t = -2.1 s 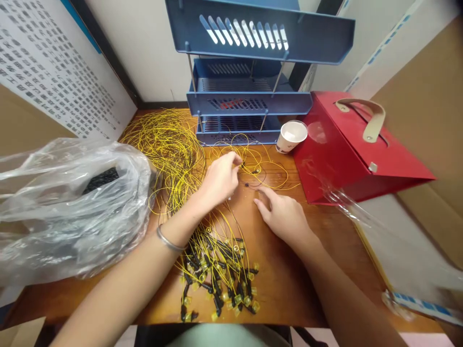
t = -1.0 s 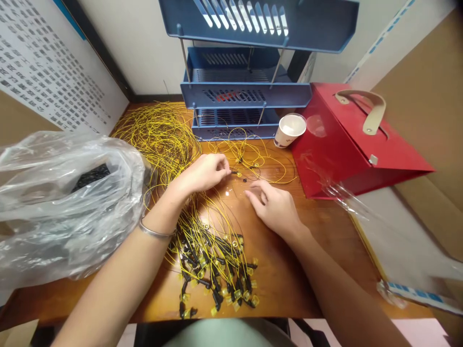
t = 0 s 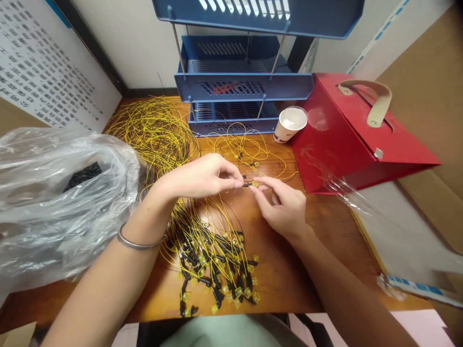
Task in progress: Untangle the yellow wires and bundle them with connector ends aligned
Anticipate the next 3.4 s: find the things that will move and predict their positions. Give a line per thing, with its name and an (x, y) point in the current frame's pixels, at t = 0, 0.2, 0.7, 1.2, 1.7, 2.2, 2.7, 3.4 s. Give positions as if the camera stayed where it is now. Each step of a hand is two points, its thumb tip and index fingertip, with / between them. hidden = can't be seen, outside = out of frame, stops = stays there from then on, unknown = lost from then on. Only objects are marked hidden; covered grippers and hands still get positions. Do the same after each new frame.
yellow wire with connector: (250, 184) (246, 182) (251, 195) (254, 198) (246, 202) (247, 208) (244, 207) (246, 219)
left hand: (236, 185)/(241, 191) (233, 181)/(235, 187) (242, 191)/(243, 197) (245, 199)/(247, 202) (236, 210)/(240, 205) (235, 212)/(242, 210) (232, 211)/(241, 209) (231, 207)/(243, 205)
right hand: (254, 187)/(254, 180) (252, 190)/(251, 189) (259, 199)/(256, 179) (253, 202)/(250, 196) (245, 206)/(246, 202) (250, 210)/(247, 212) (250, 210)/(246, 210) (250, 221)/(246, 223)

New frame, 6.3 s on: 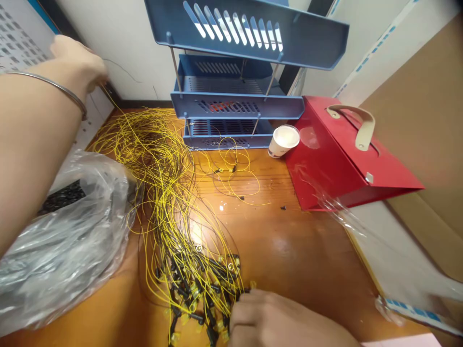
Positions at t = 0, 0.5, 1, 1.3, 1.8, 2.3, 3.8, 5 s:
yellow wire with connector: (166, 193) (175, 211) hidden hidden hidden hidden hidden hidden
yellow wire with connector: (219, 172) (219, 172) (219, 172) (236, 197) (236, 196) (235, 205) (235, 222) (231, 226)
small black plastic cap: (242, 198) (242, 198) (242, 198) (242, 199) (244, 199) (244, 208) (240, 225) (241, 223)
right hand: outside outside (252, 241)/(248, 238) (252, 199)/(248, 195) (246, 198)/(241, 198) (251, 209)/(243, 209) (243, 225)/(239, 225) (240, 228)/(238, 221)

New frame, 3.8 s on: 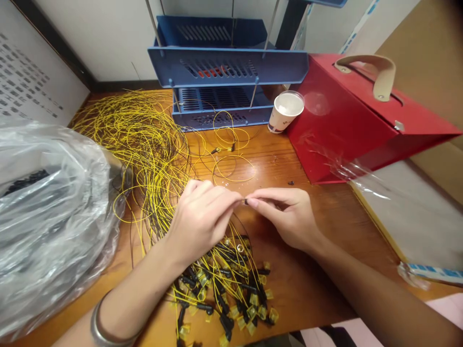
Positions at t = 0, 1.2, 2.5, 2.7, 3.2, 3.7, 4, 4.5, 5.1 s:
small black plastic cap: (246, 200) (247, 197) (246, 205) (245, 204) (243, 200) (243, 201) (243, 201) (273, 177) (292, 183)
left hand: (236, 203)/(240, 202) (235, 208)/(233, 214) (238, 209)/(237, 213) (238, 207)/(238, 210) (237, 204)/(237, 206) (237, 205)/(238, 206) (237, 205)/(239, 206) (236, 205)/(239, 205) (237, 208)/(241, 208)
right hand: (250, 200)/(244, 202) (246, 204)/(243, 197) (244, 210)/(242, 202) (246, 208)/(242, 204) (248, 204)/(244, 197) (247, 204)/(246, 204) (247, 204)/(246, 202) (278, 183)/(275, 182) (300, 183)/(295, 181)

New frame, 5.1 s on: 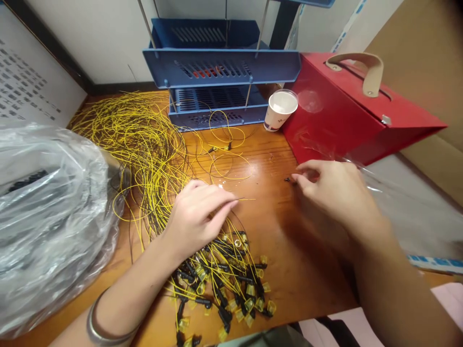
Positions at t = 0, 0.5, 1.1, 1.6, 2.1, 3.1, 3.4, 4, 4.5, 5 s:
yellow wire with connector: (231, 189) (228, 181) (225, 173) (224, 171) (246, 161) (275, 176) (280, 177) (282, 181) stops
left hand: (233, 205)/(237, 204) (231, 220)/(251, 210) (207, 153)/(206, 150) (206, 155)/(211, 152) (242, 161)/(243, 163) (265, 175)/(266, 179) (269, 175)/(265, 184) (271, 178)/(265, 191) (269, 176)/(264, 190) (274, 177)/(259, 194)
right hand: (296, 179)/(291, 177) (253, 207)/(243, 208) (259, 197)/(255, 201) (258, 194)/(255, 197) (266, 184)/(260, 179) (280, 179)/(284, 178) (285, 179)/(284, 179) (288, 183)/(285, 184) (289, 184)/(287, 187) (288, 183)/(290, 185)

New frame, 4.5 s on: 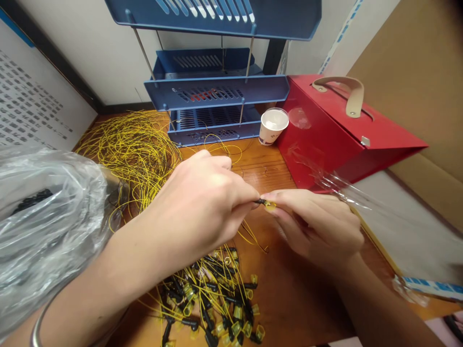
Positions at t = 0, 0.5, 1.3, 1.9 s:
yellow wire with connector: (265, 202) (267, 203) (270, 200) (292, 187)
left hand: (252, 197)/(249, 210) (255, 198)/(244, 214) (244, 191)/(248, 197) (268, 180)/(254, 207)
right hand: (272, 204)/(268, 208) (271, 204)/(270, 207) (270, 206)/(272, 202) (288, 197)/(298, 190)

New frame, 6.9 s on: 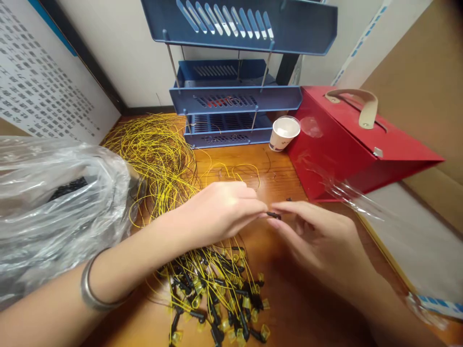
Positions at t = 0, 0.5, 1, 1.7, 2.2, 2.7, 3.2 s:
yellow wire with connector: (268, 212) (267, 207) (269, 203) (193, 176) (186, 188) (201, 209) (212, 208)
left hand: (265, 216)/(262, 214) (265, 195)/(260, 219) (278, 187)/(284, 199) (131, 62)/(143, 72) (131, 53)/(139, 69) (148, 91)/(146, 112) (175, 118)/(155, 123)
right hand: (274, 223)/(273, 211) (270, 220)/(267, 224) (269, 226)/(264, 243) outside/(330, 344) outside/(352, 345) (279, 331)/(305, 346) (268, 316)/(283, 332)

